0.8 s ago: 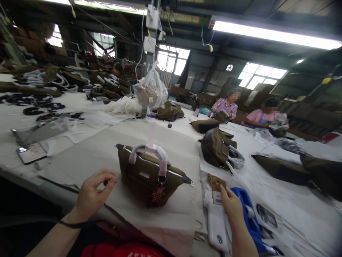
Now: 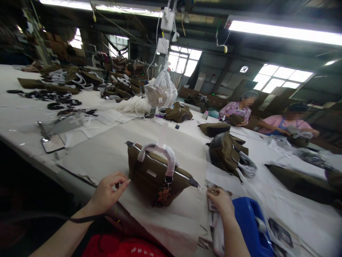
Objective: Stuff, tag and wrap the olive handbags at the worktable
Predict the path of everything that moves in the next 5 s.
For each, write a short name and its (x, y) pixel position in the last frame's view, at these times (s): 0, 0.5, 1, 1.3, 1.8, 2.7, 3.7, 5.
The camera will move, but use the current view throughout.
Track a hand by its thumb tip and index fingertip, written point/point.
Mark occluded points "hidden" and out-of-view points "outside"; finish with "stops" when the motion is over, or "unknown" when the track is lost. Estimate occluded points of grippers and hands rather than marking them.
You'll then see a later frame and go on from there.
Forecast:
olive handbag with wrapped handles: (158, 177) (158, 177) (158, 177) (158, 177) (158, 177) (155, 179) (158, 184) (159, 184)
brown hang tag with barcode label: (213, 200) (201, 216) (143, 213) (142, 210) (130, 191) (140, 185) (143, 186) (143, 186)
left hand: (128, 181)/(126, 188) (139, 189)/(135, 199) (143, 186)/(152, 194) (135, 182)/(146, 187) (118, 154)/(123, 153) (139, 162)/(141, 166) (150, 166)/(151, 168) (149, 172)/(152, 170)
right hand: (208, 192)/(212, 192) (203, 197)/(197, 193) (150, 200)/(150, 199) (150, 196)/(150, 190) (137, 184)/(133, 175) (148, 165)/(150, 163) (153, 168)/(154, 168) (151, 169)/(150, 170)

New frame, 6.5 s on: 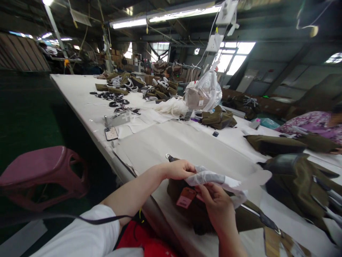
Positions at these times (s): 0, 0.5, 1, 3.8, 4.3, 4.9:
olive handbag with wrapped handles: (206, 204) (206, 205) (209, 205) hidden (218, 207) (218, 207)
brown hang tag with barcode label: (186, 198) (182, 199) (183, 201) hidden (175, 196) (175, 196)
left hand: (202, 180)/(199, 184) (199, 186)/(197, 188) (196, 189)/(197, 192) unknown
right hand: (198, 184)/(195, 184) (197, 186)/(195, 188) (200, 189)/(198, 199) unknown

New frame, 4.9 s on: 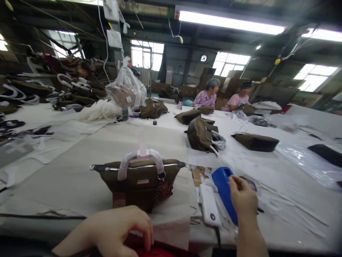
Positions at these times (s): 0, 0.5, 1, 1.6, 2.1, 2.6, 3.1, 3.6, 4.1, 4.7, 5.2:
red-orange bag charm with cord: (165, 190) (165, 190) (165, 190) (165, 190) (165, 190) (165, 190) (165, 190) (163, 191) (161, 196) stops
left hand: outside/(149, 253) outside/(157, 240) outside/(156, 238) outside/(157, 237) (150, 225)/(156, 217) (148, 203)/(152, 220) (154, 210)/(153, 224) (156, 190)/(156, 184) (161, 190)/(159, 186) (159, 193)/(157, 193) (159, 193)/(156, 194)
right hand: (231, 180)/(232, 178) (208, 180)/(208, 183) (207, 175)/(206, 177) (206, 180)/(207, 178) (198, 177)/(198, 175) (187, 190)/(187, 187) (160, 213)/(155, 207) (164, 196)/(163, 195) (166, 198)/(164, 199) (168, 192)/(167, 190) (166, 192)/(165, 190)

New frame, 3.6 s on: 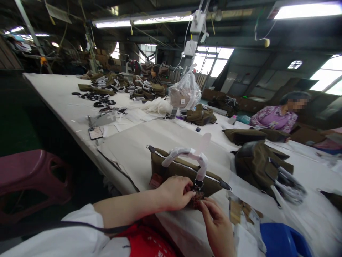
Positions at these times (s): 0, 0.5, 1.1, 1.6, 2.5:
left hand: (195, 194)/(194, 189) (198, 197)/(195, 192) (195, 199)/(191, 197) (195, 198)/(190, 197) (197, 195)/(193, 202)
right hand: (200, 205)/(197, 204) (202, 208)/(198, 207) (205, 204)/(203, 202) (203, 202)/(200, 200) (200, 197)/(196, 196)

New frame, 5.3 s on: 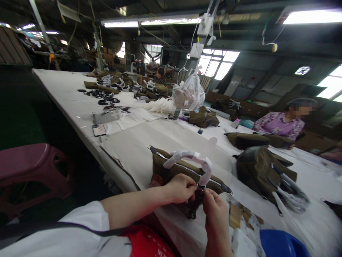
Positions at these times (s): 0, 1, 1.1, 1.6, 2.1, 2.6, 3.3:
left hand: (197, 189)/(197, 197) (195, 183)/(198, 185) (191, 183)/(196, 182) (182, 184)/(182, 187) (191, 178)/(194, 177) (199, 177)/(201, 180) (193, 187)/(193, 195)

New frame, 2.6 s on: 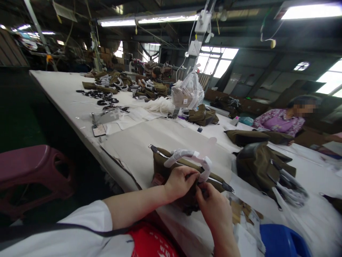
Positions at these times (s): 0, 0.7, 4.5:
left hand: (199, 174)/(201, 177) (194, 184)/(194, 192) unknown
right hand: (198, 189)/(199, 189) (205, 187)/(205, 185) (208, 194)/(208, 205)

